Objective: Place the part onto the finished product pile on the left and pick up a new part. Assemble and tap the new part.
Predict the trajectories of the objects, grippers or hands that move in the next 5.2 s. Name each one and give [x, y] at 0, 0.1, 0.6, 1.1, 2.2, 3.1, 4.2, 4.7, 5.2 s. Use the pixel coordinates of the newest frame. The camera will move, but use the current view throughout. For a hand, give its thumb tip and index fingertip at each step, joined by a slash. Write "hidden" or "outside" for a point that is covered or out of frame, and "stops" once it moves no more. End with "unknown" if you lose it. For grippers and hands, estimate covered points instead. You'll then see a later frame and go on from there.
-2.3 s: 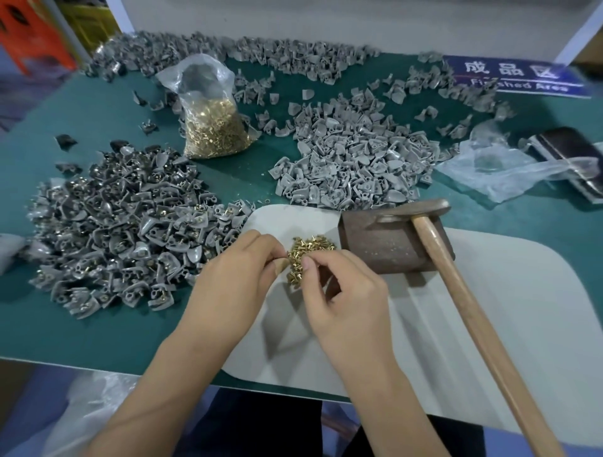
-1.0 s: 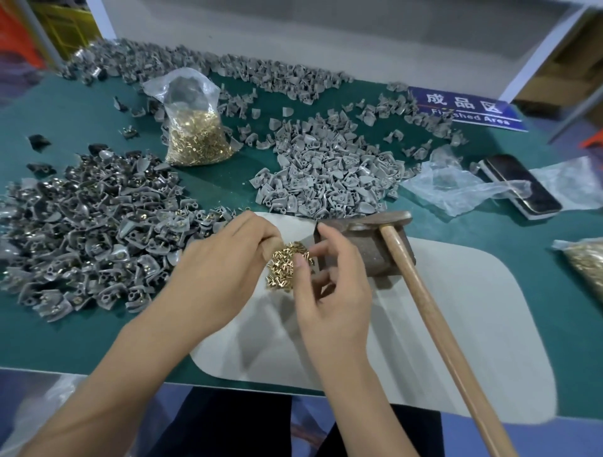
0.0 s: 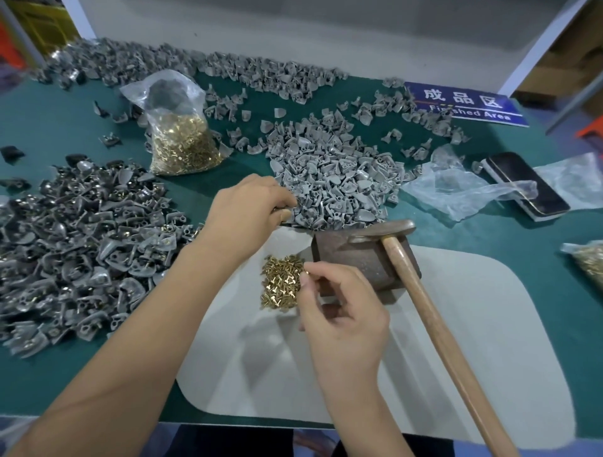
wooden-handled hammer: [447, 342] [447, 342] [447, 342] [447, 342] [443, 348] [413, 271] [404, 255] stops
rusty metal anvil block: [364, 259] [364, 259] [364, 259] [364, 259] [376, 265] [366, 204] [359, 186] stops
small gray plastic part: [292, 207] [296, 203] [334, 200] [339, 212] [348, 222] [344, 167] [347, 183] stops
small brass rivet: [305, 272] [310, 270] [311, 269] [315, 255] hidden hidden [357, 169] [346, 178] [345, 179]
left hand: [292, 208]/[296, 199] [297, 203]/[300, 196] [337, 201]/[334, 194] [335, 211]/[337, 201] [347, 223]/[350, 223] [342, 163]/[343, 165] [339, 181]/[341, 175] stops
right hand: [309, 280]/[310, 267] [312, 277]/[314, 267] [315, 273]/[319, 267] [320, 259]/[323, 252] [363, 251]/[365, 252] [349, 183]/[351, 186] [362, 170]/[357, 163] [345, 175]/[344, 174] [346, 177]/[341, 174]

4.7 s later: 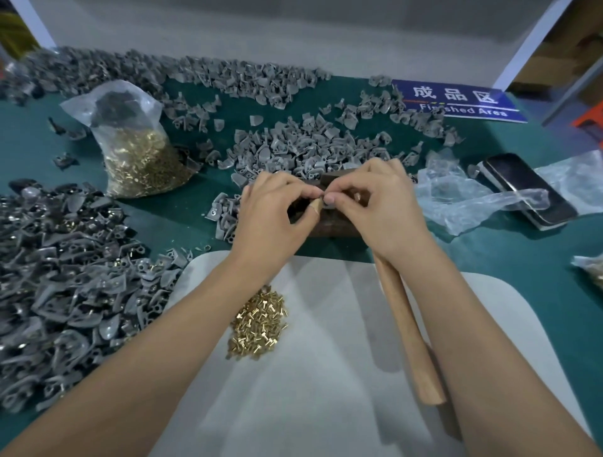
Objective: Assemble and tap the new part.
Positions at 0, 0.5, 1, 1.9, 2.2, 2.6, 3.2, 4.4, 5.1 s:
wooden-handled hammer: [393, 287] [393, 287] [393, 287] [393, 287] [393, 287] [423, 267] [466, 227] [445, 252] [449, 249]
right hand: [324, 192]/[322, 191] [326, 194]/[320, 190] [329, 194]/[325, 198] [330, 193]/[326, 205] [344, 188]/[337, 188] [385, 203]/[388, 217] [401, 189]/[392, 163] [382, 203]/[373, 180] [387, 201]/[379, 175]

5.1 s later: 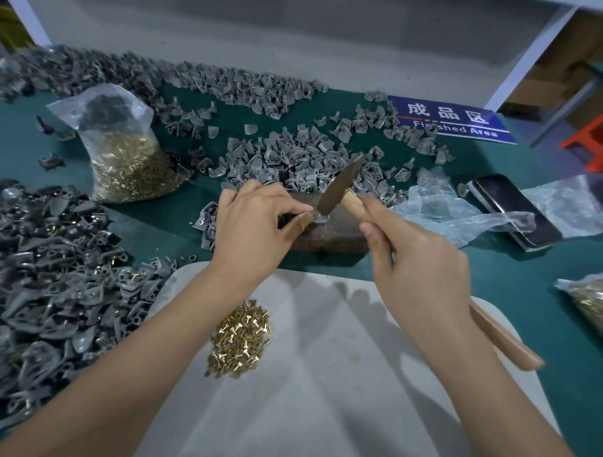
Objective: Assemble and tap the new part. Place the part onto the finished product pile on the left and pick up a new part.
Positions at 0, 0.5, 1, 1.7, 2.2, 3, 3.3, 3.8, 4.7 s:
wooden-handled hammer: [433, 274] [429, 276] [445, 270] [433, 279] [428, 273] stops
small gray plastic part: [319, 217] [318, 217] [320, 216] [252, 207] [114, 255] hidden hidden hidden hidden
left hand: [313, 211]/[313, 205] [314, 211]/[312, 206] [313, 211]/[312, 206] [246, 203]/[249, 206] [107, 261]/[108, 251] [138, 336]/[148, 323] [226, 382]/[221, 350] [225, 351]/[230, 353] [223, 370]/[182, 389]
right hand: [376, 219]/[369, 193] [372, 223]/[365, 197] [402, 232]/[400, 183] [356, 226]/[355, 204] [116, 245]/[112, 237] [173, 248]/[167, 254] [242, 291]/[237, 292] [253, 286]/[237, 283] [248, 286]/[234, 285]

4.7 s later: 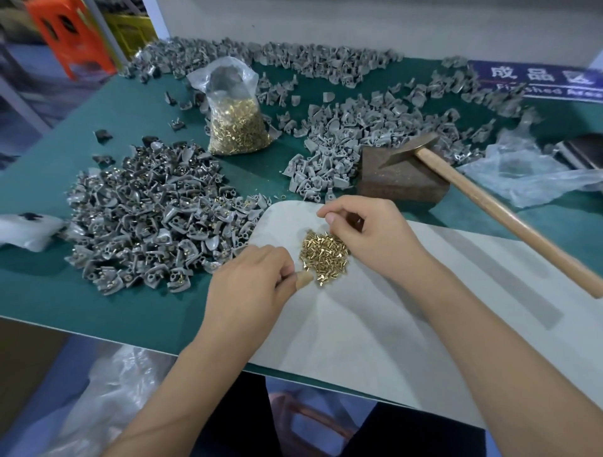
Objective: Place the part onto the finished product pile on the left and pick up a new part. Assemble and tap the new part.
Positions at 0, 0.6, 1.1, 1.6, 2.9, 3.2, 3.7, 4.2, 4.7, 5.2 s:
small gray plastic part: hidden hidden hidden [344, 181] [376, 145] [386, 152] [391, 166] [385, 170] stops
small brass rivet: hidden [314, 228] [368, 178] [405, 158] [397, 159] [396, 158] [392, 162] [389, 164] stops
left hand: [312, 273]/[281, 283] [313, 200]/[313, 221] [331, 166]/[330, 185] [345, 180]/[340, 176] [374, 150]/[380, 133] [382, 152]/[384, 142] [386, 163]/[387, 157] [380, 168]/[376, 168] [382, 168]/[381, 162] [381, 168]/[381, 162]
right hand: [331, 215]/[320, 214] [316, 232]/[313, 217] [372, 176]/[373, 177] [409, 159]/[410, 161] [402, 162]/[402, 163] [402, 161]/[402, 161] [398, 161]/[396, 165] [393, 158]/[387, 161] [397, 164]/[390, 174] [397, 167]/[391, 175]

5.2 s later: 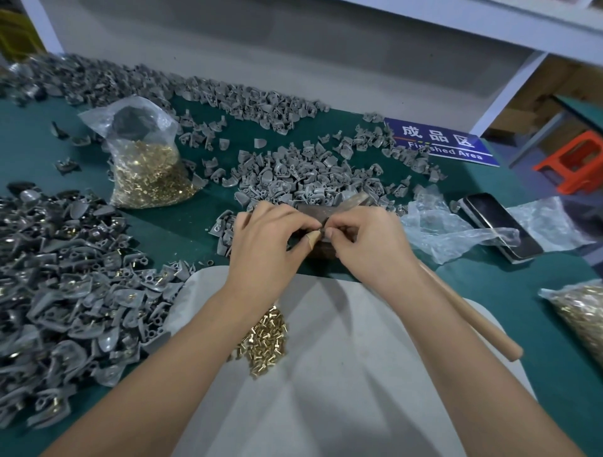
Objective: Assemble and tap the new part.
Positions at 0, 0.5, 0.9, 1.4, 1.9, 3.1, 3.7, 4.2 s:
wooden-handled hammer: [433, 279] [425, 277] [447, 278] [437, 285] [431, 285] [433, 294] [436, 292] [432, 297]
small gray plastic part: [323, 234] [324, 235] [323, 234] [322, 234] [324, 236] [323, 236] [323, 234] [273, 226]
small brass rivet: [324, 229] [326, 233] [325, 231] [324, 232] [326, 233] hidden [325, 232] [275, 225]
left hand: [317, 233]/[318, 225] [318, 231]/[316, 229] [317, 231]/[314, 229] [317, 230]/[316, 226] [319, 230]/[317, 226] [317, 227]/[316, 224] [315, 227]/[315, 225] [262, 223]/[265, 217]
right hand: [333, 230]/[328, 239] [375, 232]/[383, 220] [400, 224]/[401, 214] [379, 221]/[374, 204] [377, 219]/[373, 195] [360, 227]/[354, 209] [380, 247]/[368, 218] [285, 231]/[285, 221]

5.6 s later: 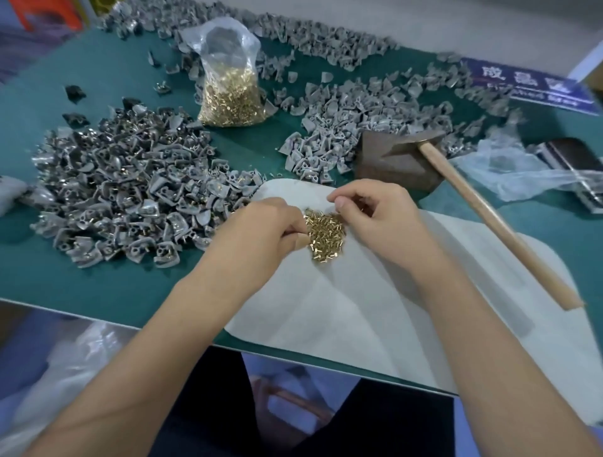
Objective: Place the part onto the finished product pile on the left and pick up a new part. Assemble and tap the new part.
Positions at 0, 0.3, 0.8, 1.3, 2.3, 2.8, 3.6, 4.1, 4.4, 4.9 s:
small gray plastic part: hidden hidden hidden hidden [388, 140] [384, 155] stops
small brass rivet: hidden hidden [331, 187] [351, 167] [406, 143] [390, 145] [380, 149] stops
left hand: [308, 237]/[306, 232] [314, 222]/[304, 221] [331, 171]/[332, 189] [330, 169]/[336, 169] [377, 138]/[383, 130] [375, 150]/[374, 147] stops
right hand: [341, 200]/[330, 200] [338, 200]/[327, 200] [335, 192]/[333, 177] [356, 173]/[353, 171] [411, 145]/[407, 144] [398, 142]/[396, 144] [387, 147]/[385, 145] [393, 148]/[387, 150] stops

